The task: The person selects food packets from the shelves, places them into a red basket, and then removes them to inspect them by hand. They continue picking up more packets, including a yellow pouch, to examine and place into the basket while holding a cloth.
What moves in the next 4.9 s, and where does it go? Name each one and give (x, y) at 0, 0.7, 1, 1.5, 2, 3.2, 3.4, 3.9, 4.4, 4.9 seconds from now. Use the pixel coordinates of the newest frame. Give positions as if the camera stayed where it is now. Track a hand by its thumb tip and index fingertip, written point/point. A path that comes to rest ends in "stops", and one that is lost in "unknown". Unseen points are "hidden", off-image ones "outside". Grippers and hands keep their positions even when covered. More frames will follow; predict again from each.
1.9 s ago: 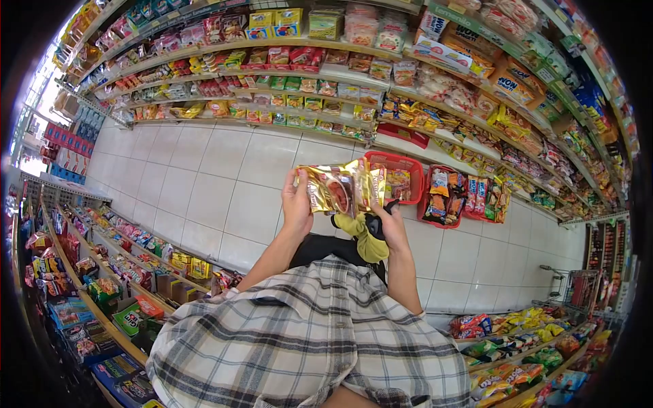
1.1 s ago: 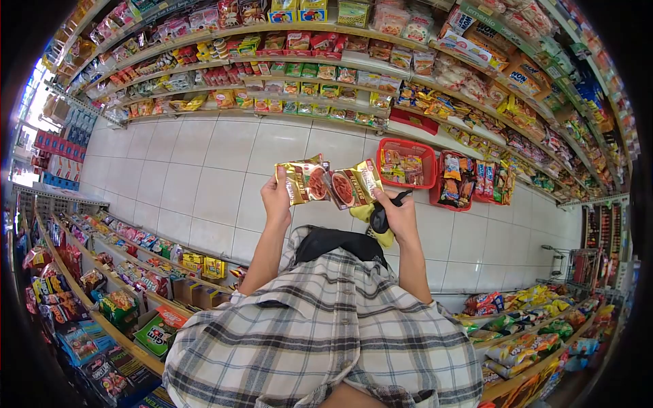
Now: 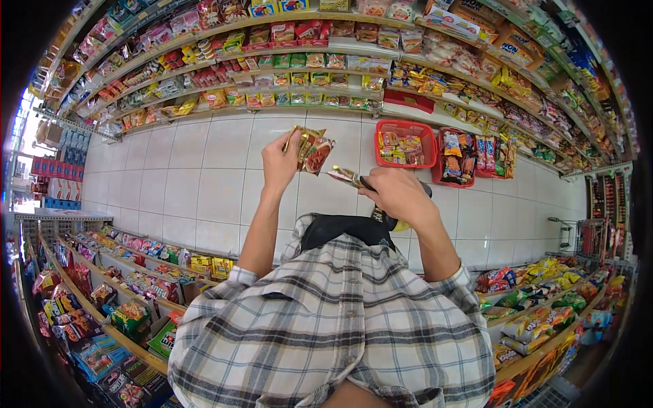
yellow and black cloth: (393, 216) (379, 201) (386, 191) (418, 175) (433, 144) (429, 111) (440, 97) (436, 63) (417, 61) (413, 69)
bunch of gold rendang packets: (313, 151) (342, 195) (350, 175) (389, 158) (429, 108) (432, 93) (448, 79) (431, 44) (413, 39) (411, 42)
bunch of white Rasa Masa packets: (411, 41) (411, 41) (411, 41) (411, 41) (411, 41) (415, 45) (410, 46) (387, 44) (369, 53) (375, 60)
left hand: (298, 133)/(298, 132) (356, 160)/(354, 162) (337, 136)/(356, 145) (386, 171)/(387, 160) (427, 114)/(419, 107) (415, 50)/(409, 44) (405, 47)/(404, 44) (383, 45)/(380, 43) (368, 56)/(367, 56) (369, 58)/(367, 58)
right hand: (364, 193)/(376, 188) (356, 173)/(364, 166) (370, 159)/(378, 159) (407, 144)/(412, 142) (427, 121)/(422, 119) (426, 106)/(429, 104) (441, 90)/(450, 88) (430, 52)/(432, 49) (418, 46)/(425, 40) (407, 51)/(412, 53)

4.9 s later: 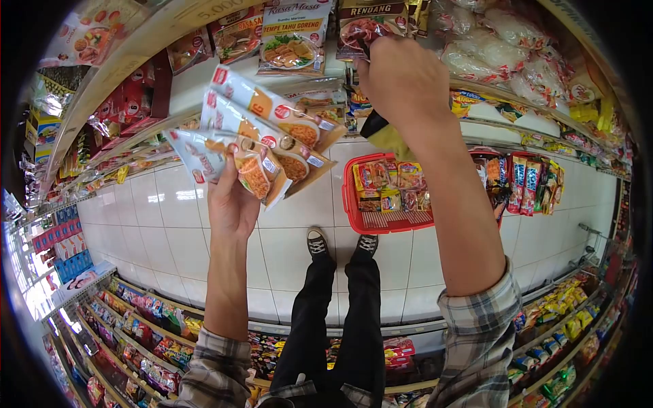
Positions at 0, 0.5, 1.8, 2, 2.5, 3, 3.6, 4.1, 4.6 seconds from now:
yellow and black cloth: (386, 135) (437, 134) (397, 191) (381, 233) (394, 143) (400, 143) (386, 163) (382, 148) (361, 154)
bunch of gold rendang packets: (373, 22) (388, 2) hidden hidden hidden hidden hidden hidden hidden
bunch of white Rasa Masa packets: (255, 138) (351, 77) (403, 14) (420, 35) (427, 30) (404, 52) hidden hidden hidden
white and orange seasoning packet: hidden hidden (366, 137) (366, 137) (366, 137) (366, 137) (331, 150) (321, 149) (304, 178)
white and orange seasoning packet: hidden hidden hidden (374, 142) (374, 142) (374, 142) (358, 152) (357, 154) (338, 170)
left hand: (225, 161)/(234, 140) (316, 56)/(304, 44) (380, 2)/outside (394, 5)/outside outside (382, 19)/outside (328, 163)/(315, 158) (318, 154)/(317, 155) (304, 185)/(307, 186)
right hand: (362, 63)/(382, 65) (408, 44)/(409, 41) (407, 139)/(435, 134) (394, 190)/(404, 186) (396, 76)/(404, 62) (402, 83)/(406, 71) (372, 154)/(371, 153) (363, 164)/(368, 142) (341, 163)/(338, 161)

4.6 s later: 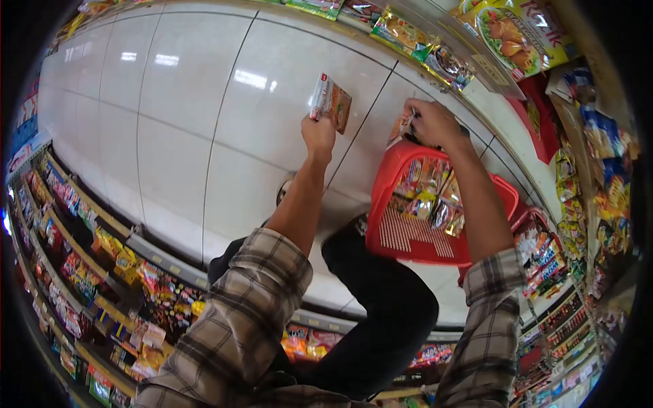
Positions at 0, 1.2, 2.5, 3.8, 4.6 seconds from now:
yellow and black cloth: (457, 133) hidden (416, 369) hidden hidden
yellow Super Bubur pouch: hidden hidden hidden (465, 187) outside

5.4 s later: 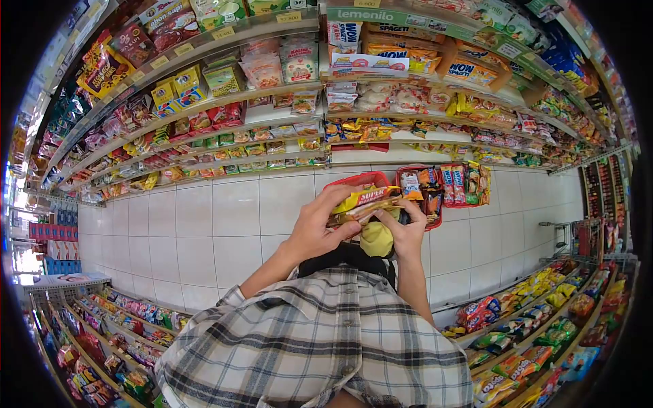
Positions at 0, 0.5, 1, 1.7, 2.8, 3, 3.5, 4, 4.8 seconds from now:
yellow and black cloth: (375, 239) (401, 249) (406, 252) (430, 208) (379, 187) (376, 183) (389, 206) (399, 256) (350, 244)
bunch of gold rendang packets: (362, 211) (387, 221) (390, 229) (373, 221) (345, 197) (351, 175) (351, 173) (338, 181) (313, 194)
yellow Super Bubur pouch: (365, 196) (378, 197) hidden hidden hidden hidden (321, 134) (347, 123) (319, 127)
left hand: (360, 224)/(354, 191) (377, 214)/(377, 204) (384, 226)/(380, 218) (346, 208)/(358, 210) (327, 189)/(342, 185) (328, 181)/(342, 176) (312, 176)/(323, 161) (328, 184)/(346, 166) (322, 193)/(329, 166)
right hand: (378, 213)/(386, 202) (397, 221)/(397, 211) (398, 225)/(396, 217) (434, 185)/(448, 172) (377, 188)/(383, 172) (368, 200)/(369, 187) (409, 189)/(391, 184) (404, 237)/(394, 221) (354, 251)/(344, 239)

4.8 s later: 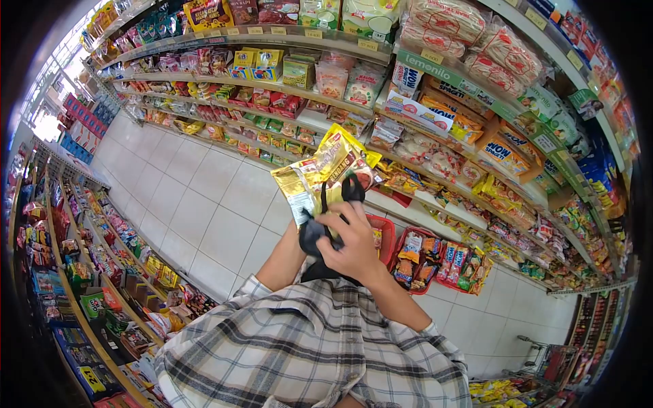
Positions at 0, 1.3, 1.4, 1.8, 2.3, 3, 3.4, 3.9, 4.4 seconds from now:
yellow and black cloth: (326, 226) (384, 205) (386, 207) (374, 204) (339, 165) (386, 179) (368, 197) (364, 209) (419, 221)
bunch of gold rendang packets: (318, 177) (330, 173) (330, 173) (319, 182) (325, 198) (330, 203) (334, 218) (330, 223) (334, 225)
yellow Super Bubur pouch: (352, 143) (366, 136) (365, 134) (366, 145) (381, 159) (353, 184) (358, 194) (363, 207) (369, 219)
left hand: (325, 179)/(342, 163) (304, 161)/(332, 147) (306, 160)/(335, 148) (324, 161)/(346, 150) (328, 172)/(343, 159) (341, 177)/(360, 170) (335, 197)/(352, 188) (334, 205)/(351, 201) (342, 201)/(362, 199)
right hand: (327, 235)/(324, 219) (404, 198)/(392, 184) (406, 203)/(395, 189) (394, 194)/(373, 186) (334, 178)/(333, 158) (380, 193)/(380, 170) (360, 208)/(357, 197) (364, 220)/(361, 208) (429, 219)/(423, 209)

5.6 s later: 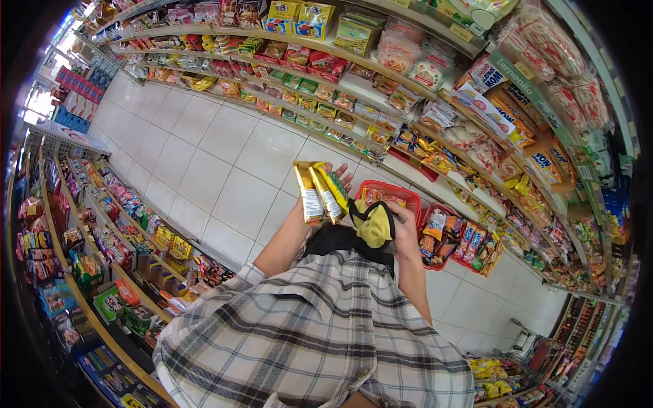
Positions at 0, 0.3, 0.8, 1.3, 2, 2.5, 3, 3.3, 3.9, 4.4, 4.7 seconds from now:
yellow and black cloth: (372, 223) (336, 214) (333, 208) (334, 203) (399, 216) (429, 207) (466, 162) (467, 139) (448, 122) (451, 118) (456, 136)
bunch of white Rasa Masa packets: (437, 114) (437, 114) (437, 114) (437, 114) (437, 114) (438, 116) (436, 125) (433, 127) (434, 125) (436, 120) (441, 117)
bunch of gold rendang packets: (316, 192) (337, 167) (330, 170) (329, 169) (401, 190) (437, 192) (465, 152) (459, 128) (435, 110) (437, 104) (438, 100)
yellow Super Bubur pouch: (333, 186) (329, 175) (322, 159) (316, 143) (370, 161) (413, 122) (413, 128) (411, 128) (409, 129) (416, 125) (423, 121)
left hand: (320, 168)/(326, 171) (321, 140)/(325, 145) (325, 135)/(329, 142) (324, 144)/(330, 150) (378, 137)/(371, 151) (431, 122)/(426, 99) (427, 128)/(434, 117) (423, 125)/(434, 117) (425, 125)/(425, 101) (431, 122)/(421, 102) (436, 116)/(426, 100)
right hand: (384, 214)/(376, 208) (331, 191)/(351, 178) (336, 182)/(337, 186) (336, 178)/(333, 182) (408, 198)/(405, 200) (438, 198)/(436, 198) (468, 160)/(470, 155) (469, 139)/(467, 128) (449, 109)/(453, 107) (454, 110)/(463, 108) (460, 131)/(464, 130)

